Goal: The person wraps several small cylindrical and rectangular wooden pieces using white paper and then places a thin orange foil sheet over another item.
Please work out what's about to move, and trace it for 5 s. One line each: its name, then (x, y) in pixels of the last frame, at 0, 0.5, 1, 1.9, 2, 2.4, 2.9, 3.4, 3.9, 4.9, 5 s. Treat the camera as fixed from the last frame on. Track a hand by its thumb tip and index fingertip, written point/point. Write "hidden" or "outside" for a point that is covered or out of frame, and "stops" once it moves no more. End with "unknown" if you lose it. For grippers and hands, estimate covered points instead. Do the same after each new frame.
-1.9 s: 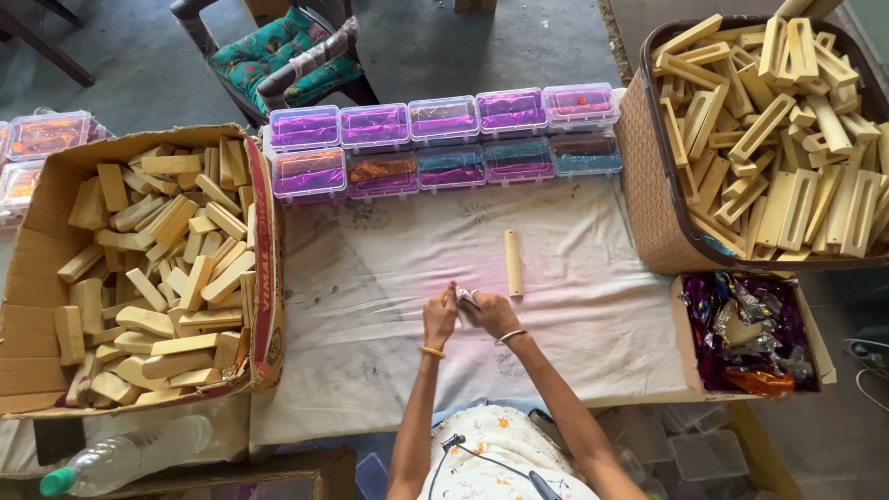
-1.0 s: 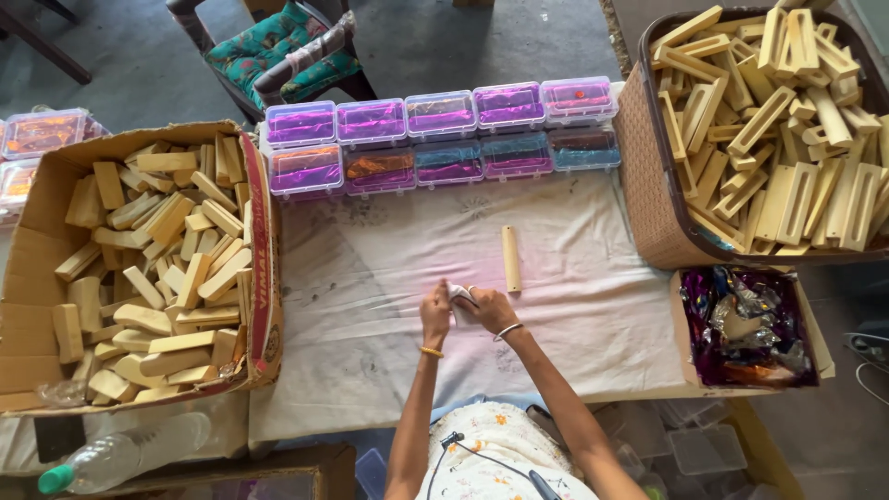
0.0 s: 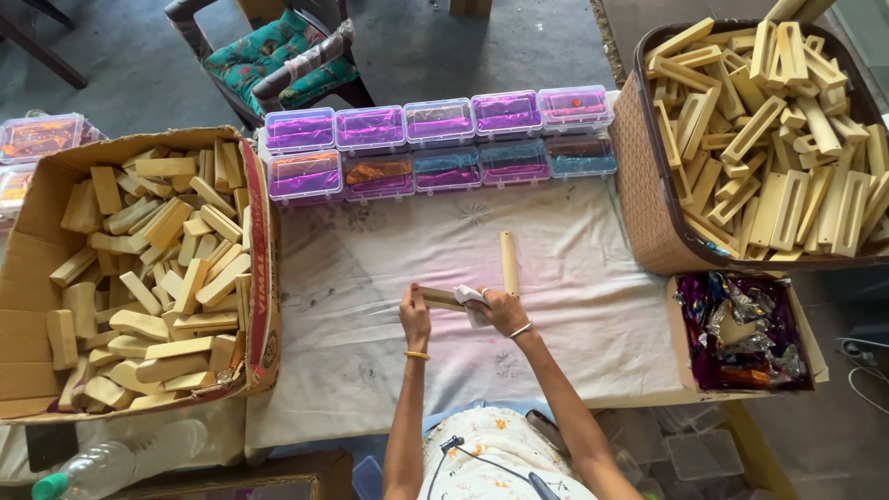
slotted wooden block: (446, 299) (456, 303) (458, 305) (430, 298) (437, 301) (470, 331) (465, 319) (461, 307) (456, 295) (461, 301) (458, 303)
white wiping cloth: (471, 300) (457, 297) (461, 305) (452, 300) (457, 311) (451, 303) (466, 302) (466, 302) (461, 295) (470, 298) (463, 301)
left hand: (415, 283)/(426, 295) (440, 286)/(442, 288) (451, 289)/(445, 295) (404, 269)/(409, 283) (414, 272)/(417, 286) (447, 274)/(439, 289) (462, 289)/(455, 292) (462, 294)/(452, 294) (450, 285)/(445, 288) (450, 285)/(447, 294) (451, 288)/(447, 296)
right hand: (467, 302)/(476, 295) (455, 305)/(465, 295) (458, 305)/(462, 293) (452, 301)/(456, 310) (457, 299)/(458, 314) (448, 296)/(447, 314) (450, 314)/(461, 296) (455, 305)/(466, 291) (459, 300)/(458, 288) (477, 306)/(475, 300) (462, 309)/(463, 301)

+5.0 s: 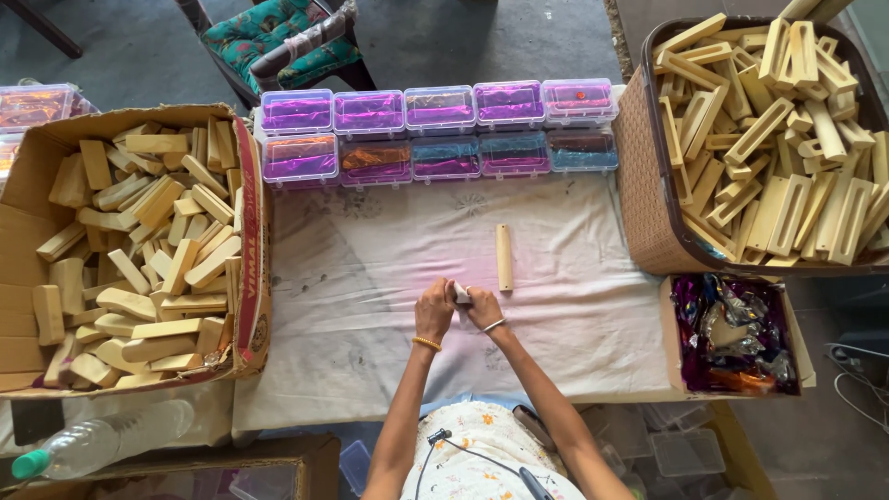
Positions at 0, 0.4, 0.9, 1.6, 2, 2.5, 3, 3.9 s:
slotted wooden block: (457, 294) (462, 296) (453, 296) (431, 239) (440, 256) (445, 264) (449, 272) (456, 277)
white wiping cloth: (461, 293) (477, 297) (470, 294) (453, 255) (447, 266) (462, 271) (467, 284) (475, 308)
left hand: (451, 280)/(447, 288) (450, 280)/(442, 284) (437, 279)/(428, 280) (400, 209)/(411, 222) (426, 237)/(432, 238) (453, 241)/(451, 248) (437, 242)/(442, 250) (447, 247)/(444, 250)
right hand: (461, 301)/(462, 293) (477, 303)/(477, 295) (471, 299)/(473, 297) (459, 272)/(462, 249) (439, 283)/(455, 243) (454, 271)/(465, 254) (450, 303)/(454, 297) (458, 289)/(455, 302)

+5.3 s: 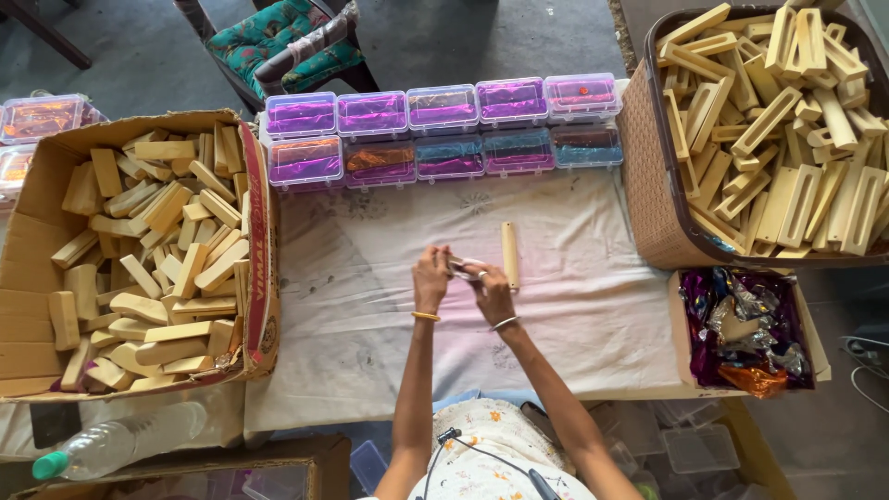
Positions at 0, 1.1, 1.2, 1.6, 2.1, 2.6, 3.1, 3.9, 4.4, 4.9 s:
white wiping cloth: (469, 271) (468, 272) (458, 272) (469, 265) (464, 266) (493, 265) (468, 281) (470, 275) (478, 274) (484, 265)
left hand: (443, 248)/(449, 253) (429, 236)/(427, 248) (433, 241)/(430, 252) (435, 242)/(438, 252) (435, 245)/(441, 254) (428, 242)/(430, 253) (450, 251)/(445, 258) (464, 256)/(458, 258) (469, 252)/(466, 257) (438, 244)/(438, 249)
right hand: (468, 276)/(463, 264) (462, 295)/(464, 264) (449, 300)/(452, 266) (462, 283)/(461, 263) (458, 281)/(453, 268) (496, 265)/(497, 261) (468, 290)/(470, 274) (470, 275)/(470, 256) (479, 271)/(476, 255) (491, 269)/(493, 249)

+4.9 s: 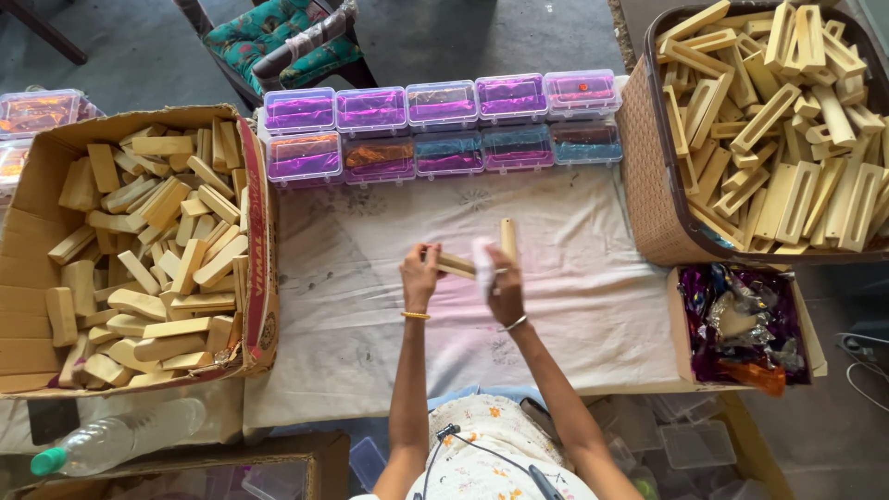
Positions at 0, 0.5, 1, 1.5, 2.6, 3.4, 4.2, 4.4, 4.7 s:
slotted wooden block: (453, 264) (467, 282) (447, 261) (447, 264) (470, 278) (466, 235) (496, 241) (497, 244) (486, 276)
white wiping cloth: (483, 264) (471, 293) (483, 266) (460, 272) (514, 259) (515, 261) (485, 250) (490, 254) (513, 237)
left hand: (438, 242)/(438, 248) (471, 260)/(468, 258) (415, 237)/(417, 240) (452, 248)/(448, 251) (448, 265)/(452, 280) (441, 248)/(449, 267) (472, 263)/(473, 283) (475, 266)/(474, 291) (479, 292)/(468, 307)
right hand: (491, 268)/(492, 248) (469, 280)/(466, 288) (475, 284)/(485, 249) (447, 278)/(463, 258) (502, 256)/(509, 249) (555, 251)/(519, 233) (474, 235)/(484, 239) (482, 229)/(490, 237) (503, 227)/(505, 234)

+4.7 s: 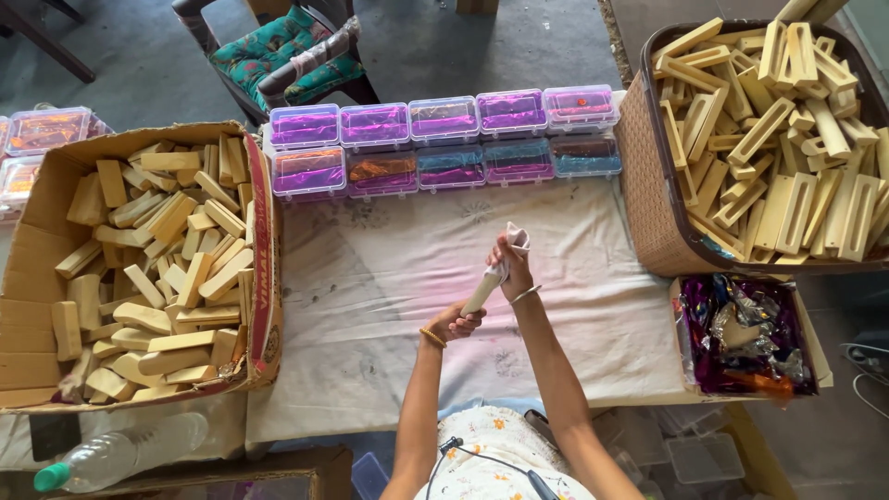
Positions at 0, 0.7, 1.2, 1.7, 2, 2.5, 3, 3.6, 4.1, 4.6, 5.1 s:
slotted wooden block: (486, 285) (511, 271) (486, 276) (499, 261) (483, 294) (482, 294) (497, 271) (488, 255) (469, 275) (451, 281) (449, 281)
white wiping cloth: (513, 246) (518, 250) (511, 253) (500, 255) (509, 263) (508, 256) (501, 264) (490, 266) (476, 277) (463, 283) (483, 301)
left hand: (480, 300)/(468, 316) (493, 277)/(491, 304) (479, 281)/(467, 294) (482, 278)/(484, 303) (474, 298)/(465, 321) (472, 293)/(474, 315) (483, 283)/(473, 292) (461, 269)/(458, 250) (472, 276)/(475, 262) (452, 270)/(446, 271) (430, 256)/(427, 255)
right hand: (503, 236)/(505, 243) (514, 240)/(515, 248) (499, 239)/(500, 246) (484, 246)/(488, 253) (518, 249)/(506, 259) (496, 245)/(498, 256) (492, 249)/(496, 255) (470, 261)/(482, 268) (456, 289)/(458, 287) (459, 287)/(464, 273) (463, 300)/(462, 300)

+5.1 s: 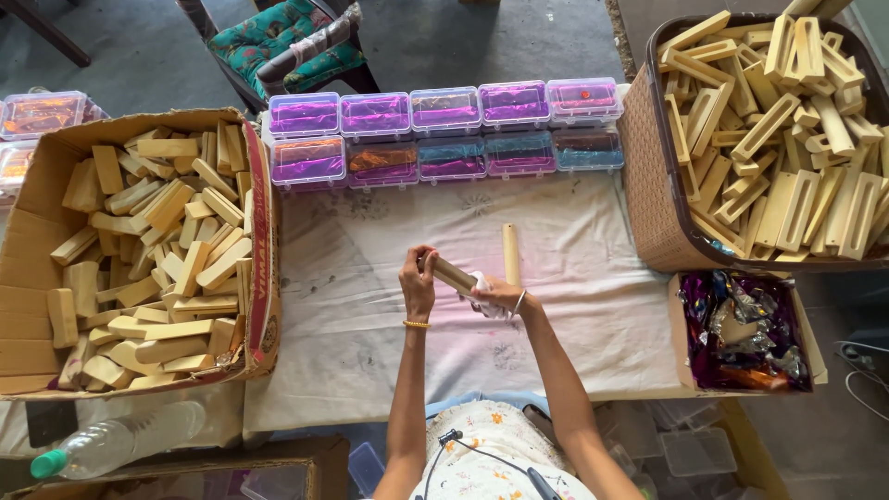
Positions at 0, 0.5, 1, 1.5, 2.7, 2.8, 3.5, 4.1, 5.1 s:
slotted wooden block: (453, 275) (464, 276) (471, 276) (471, 272) (446, 262) (443, 262) (448, 256) stops
white wiping cloth: (486, 296) (496, 260) (505, 261) (495, 260) (465, 252) (459, 249) (476, 251) (461, 256) (490, 248)
left hand: (435, 250)/(431, 249) (445, 257)/(447, 277) (448, 256)/(442, 280) (450, 254)/(436, 275) (449, 254)/(445, 253) (443, 252)/(440, 251) (435, 251)/(431, 252) (446, 253)/(440, 254) (412, 249)/(410, 255)
right hand: (466, 294)/(465, 295) (484, 260)/(495, 244) (505, 246)/(496, 258) (498, 242)/(491, 256) (459, 258)/(464, 249) (460, 259)/(461, 251) (471, 259)/(474, 256) (454, 276)/(458, 260) (492, 260)/(499, 253)

